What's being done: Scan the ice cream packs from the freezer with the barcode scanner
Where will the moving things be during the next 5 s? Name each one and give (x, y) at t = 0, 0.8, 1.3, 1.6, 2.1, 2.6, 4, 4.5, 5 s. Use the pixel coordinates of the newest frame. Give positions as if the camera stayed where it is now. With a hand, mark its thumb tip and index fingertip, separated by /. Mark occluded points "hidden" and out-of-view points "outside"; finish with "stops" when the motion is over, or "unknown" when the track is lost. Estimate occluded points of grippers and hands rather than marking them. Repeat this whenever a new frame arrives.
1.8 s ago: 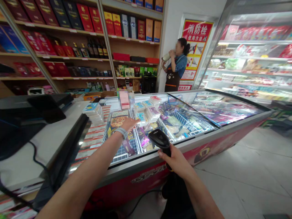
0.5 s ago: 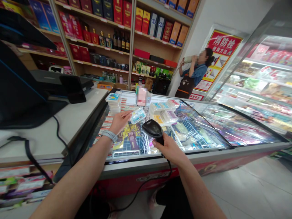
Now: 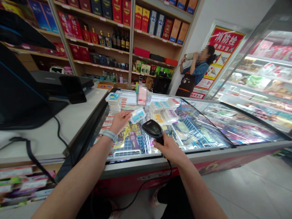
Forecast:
black barcode scanner: (154, 130) (158, 132) (164, 135) (169, 138) (177, 141) (187, 146) (162, 138) (163, 139) (168, 142)
blue-label clear pack: (138, 115) (127, 115) (127, 110) (127, 110) (127, 110) (127, 110) (127, 110) (127, 110) hidden
yellow-label clear pack: (158, 117) (158, 117) (158, 117) (158, 117) (158, 117) (155, 119) (146, 121) (135, 113) (127, 109)
left hand: (133, 115)/(134, 113) (126, 121)/(123, 117) (135, 122)/(131, 120) (134, 117)/(132, 117) (158, 118)/(149, 118) (156, 122)/(152, 125) (142, 123)/(142, 119) (132, 115)/(132, 117) (126, 107)/(126, 108)
right hand: (154, 142)/(154, 138) (158, 144)/(157, 138) (165, 147)/(164, 144) (170, 150)/(168, 146) (177, 153)/(175, 148) (186, 156)/(185, 153) (162, 150)/(162, 147) (163, 151)/(162, 146) (169, 154)/(168, 150)

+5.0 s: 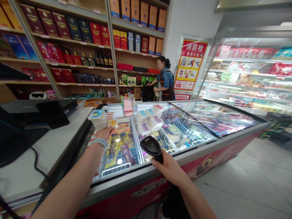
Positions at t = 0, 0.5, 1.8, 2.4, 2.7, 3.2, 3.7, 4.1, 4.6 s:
black barcode scanner: (152, 148) (154, 150) (163, 150) (170, 151) (162, 151) (150, 147) (148, 147) (148, 148) (161, 136)
purple-label clear pack: (145, 128) (145, 128) (145, 128) (143, 129) (134, 131) (133, 132) (133, 132) (133, 132) (120, 125)
left hand: (111, 122)/(112, 122) (112, 128)/(109, 123) (143, 128)/(137, 130) (144, 131)/(139, 134) (132, 130)/(131, 133) (128, 132)/(129, 129) (129, 132)/(129, 130) (128, 132)/(128, 130) (118, 128)/(118, 129)
right hand: (153, 160)/(153, 156) (156, 162)/(155, 159) (164, 162)/(163, 158) (171, 164)/(170, 161) (163, 164)/(163, 161) (151, 159)/(151, 156) (149, 159)/(150, 155) (150, 159)/(150, 155) (164, 146)/(164, 138)

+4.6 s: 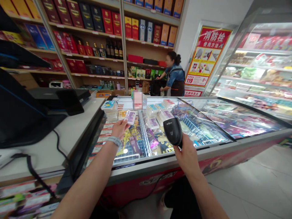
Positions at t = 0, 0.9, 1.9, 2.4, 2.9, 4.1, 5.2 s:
black barcode scanner: (173, 132) (170, 137) (184, 135) (184, 135) hidden (184, 138) (157, 134)
purple-label clear pack: (130, 117) (123, 113) stops
purple-label clear pack: (153, 123) (153, 123) (153, 123) (153, 123) (153, 123) (148, 125) (136, 120)
left hand: (129, 120)/(129, 121) (120, 115)/(120, 116) unknown
right hand: (176, 142)/(176, 134) (176, 145)/(175, 136) (183, 136)/(182, 135) (182, 136)/(180, 136) unknown

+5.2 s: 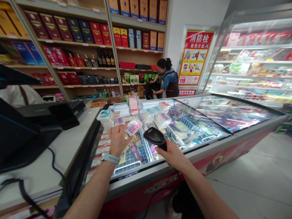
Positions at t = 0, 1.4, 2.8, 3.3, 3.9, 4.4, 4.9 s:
black barcode scanner: (156, 138) (164, 140) (178, 143) (159, 144) (156, 144) (159, 145) (161, 145)
purple-label clear pack: (134, 127) (119, 119) (118, 120) (118, 120) (118, 120) (118, 120) hidden
purple-label clear pack: (163, 117) (163, 117) (159, 120) (139, 128) (138, 129) (128, 124) (119, 120)
left hand: (131, 134)/(128, 124) (125, 123)/(117, 121) (156, 121)/(153, 125) (133, 129)/(133, 130) (132, 131)/(132, 132) (123, 126)/(123, 130) (118, 124)/(118, 127)
right hand: (157, 147)/(157, 145) (166, 151)/(164, 146) (179, 152)/(177, 148) (161, 154)/(160, 150) (158, 154)/(157, 149) (160, 154)/(159, 151) (163, 154)/(162, 152)

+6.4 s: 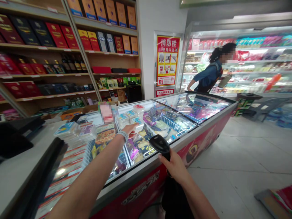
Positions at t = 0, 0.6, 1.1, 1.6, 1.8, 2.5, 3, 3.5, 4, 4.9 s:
black barcode scanner: (160, 146) (146, 149) (130, 153) (130, 153) (130, 153) (130, 154) (131, 154) (139, 152) (163, 142) (126, 145)
blue-label clear pack: (136, 122) (123, 133) (112, 138) (112, 138) (112, 138) (85, 132) (85, 129) stops
purple-label clear pack: hidden (136, 123) (136, 123) (136, 123) (136, 123) (136, 123) (136, 123) (136, 123) (137, 124) (106, 134)
left hand: (140, 124)/(135, 128) (119, 134)/(116, 137) (103, 140)/(106, 140) (103, 141)/(106, 140) (104, 141)/(104, 141) (82, 135)/(81, 139) (83, 132)/(82, 138) (114, 131)/(113, 136) (140, 124)/(136, 129) (97, 136)/(100, 135)
right hand: (160, 154)/(159, 149) (146, 158)/(146, 153) (131, 164)/(132, 157) (130, 164)/(131, 158) (130, 164)/(131, 158) (130, 165)/(132, 160) (132, 166)/(133, 161) (140, 162)/(139, 156) (162, 150)/(162, 147) (126, 154)/(128, 150)

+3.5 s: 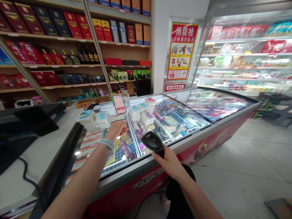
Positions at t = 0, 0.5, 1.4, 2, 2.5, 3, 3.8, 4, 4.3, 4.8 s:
black barcode scanner: (153, 144) (177, 136) (141, 135) (131, 137) (132, 137) (135, 138) (141, 137) (149, 136) (161, 135) (157, 138)
purple-label clear pack: (147, 116) (148, 116) (120, 123) (117, 124) (111, 120) (101, 117) stops
left hand: (128, 121)/(126, 126) (152, 117)/(147, 122) (113, 124)/(115, 123) (107, 126)/(111, 124) (103, 124)/(107, 126) (102, 122)/(101, 123) (124, 126)/(123, 131) (141, 123)/(137, 127) (151, 116)/(147, 123) (143, 119)/(142, 122)
right hand: (154, 153)/(153, 147) (176, 144)/(175, 141) (141, 144)/(142, 140) (132, 145)/(132, 142) (132, 146)/(133, 142) (133, 147)/(136, 143) (139, 146)/(142, 143) (147, 144)/(149, 141) (158, 143)/(160, 141) (155, 145)/(156, 144)

